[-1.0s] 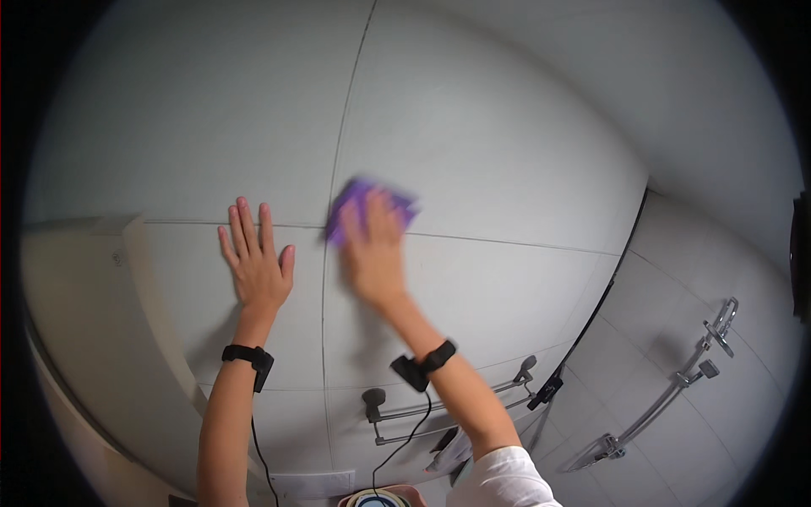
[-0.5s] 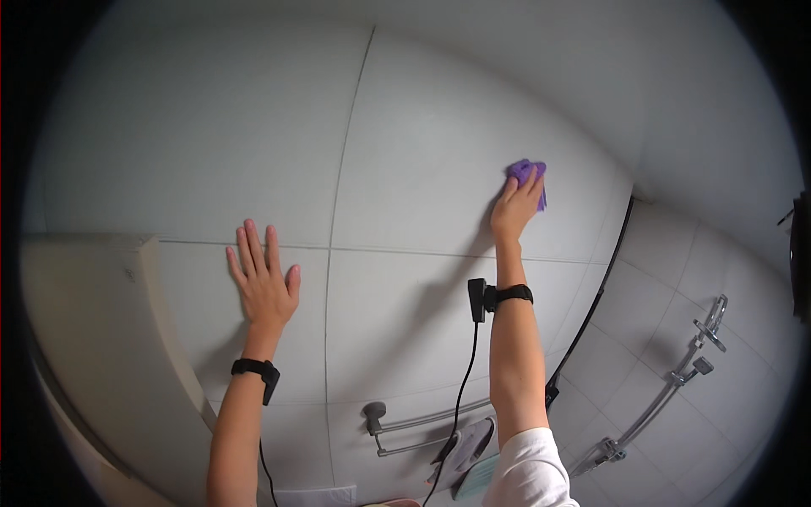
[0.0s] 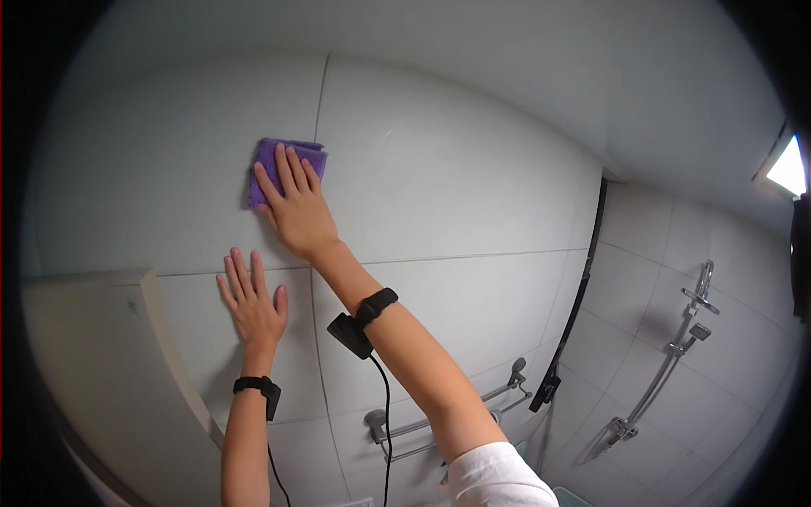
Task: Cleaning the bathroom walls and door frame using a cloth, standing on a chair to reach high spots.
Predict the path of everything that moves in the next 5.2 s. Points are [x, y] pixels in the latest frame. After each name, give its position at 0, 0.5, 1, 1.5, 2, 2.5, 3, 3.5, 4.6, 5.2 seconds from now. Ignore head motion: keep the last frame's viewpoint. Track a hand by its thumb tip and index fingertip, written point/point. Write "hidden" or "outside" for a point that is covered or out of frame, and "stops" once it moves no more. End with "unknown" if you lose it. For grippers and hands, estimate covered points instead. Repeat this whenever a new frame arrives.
purple cloth: [288, 172] [408, 96] [217, 195] [311, 86] [388, 160] [264, 269] [260, 369] [413, 171] [314, 100] [329, 90]
left hand: [279, 287]/[252, 252] [281, 294]/[253, 259] [279, 293]/[249, 260] [281, 294]/[252, 261] [273, 291]/[250, 257] [245, 303]/[228, 266] [233, 355]/[212, 324] [273, 302]/[256, 268] [290, 298]/[269, 265] [289, 300]/[268, 266]
right hand: [264, 205]/[265, 163] [378, 96]/[403, 76] [220, 222]/[205, 189] [285, 106]/[304, 76] [366, 181]/[377, 148] [273, 299]/[251, 275] [268, 387]/[243, 373] [392, 188]/[404, 158] [285, 127]/[301, 92] [304, 110]/[314, 80]

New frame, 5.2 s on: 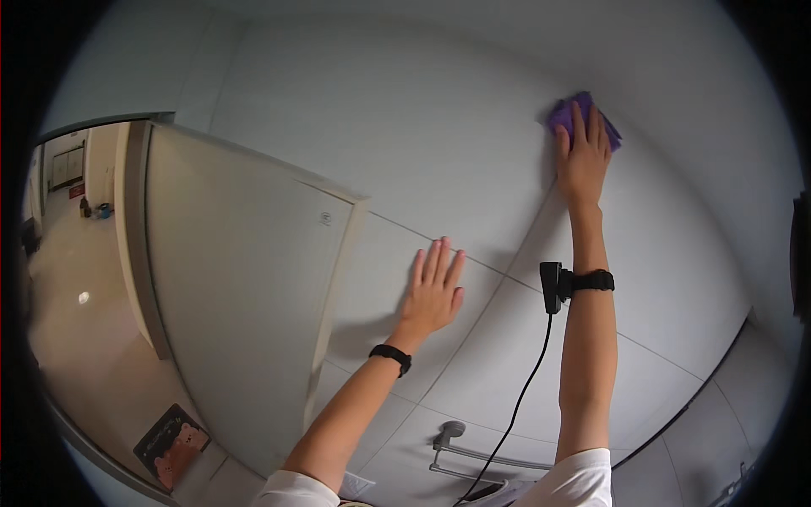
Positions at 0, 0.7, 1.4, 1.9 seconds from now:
strip of clear plastic tape: [336, 190] [336, 190] [348, 181] [257, 145]
left hand: [461, 290]/[460, 251] [365, 188]/[362, 170] [343, 167]/[331, 166] [256, 92]/[245, 98]

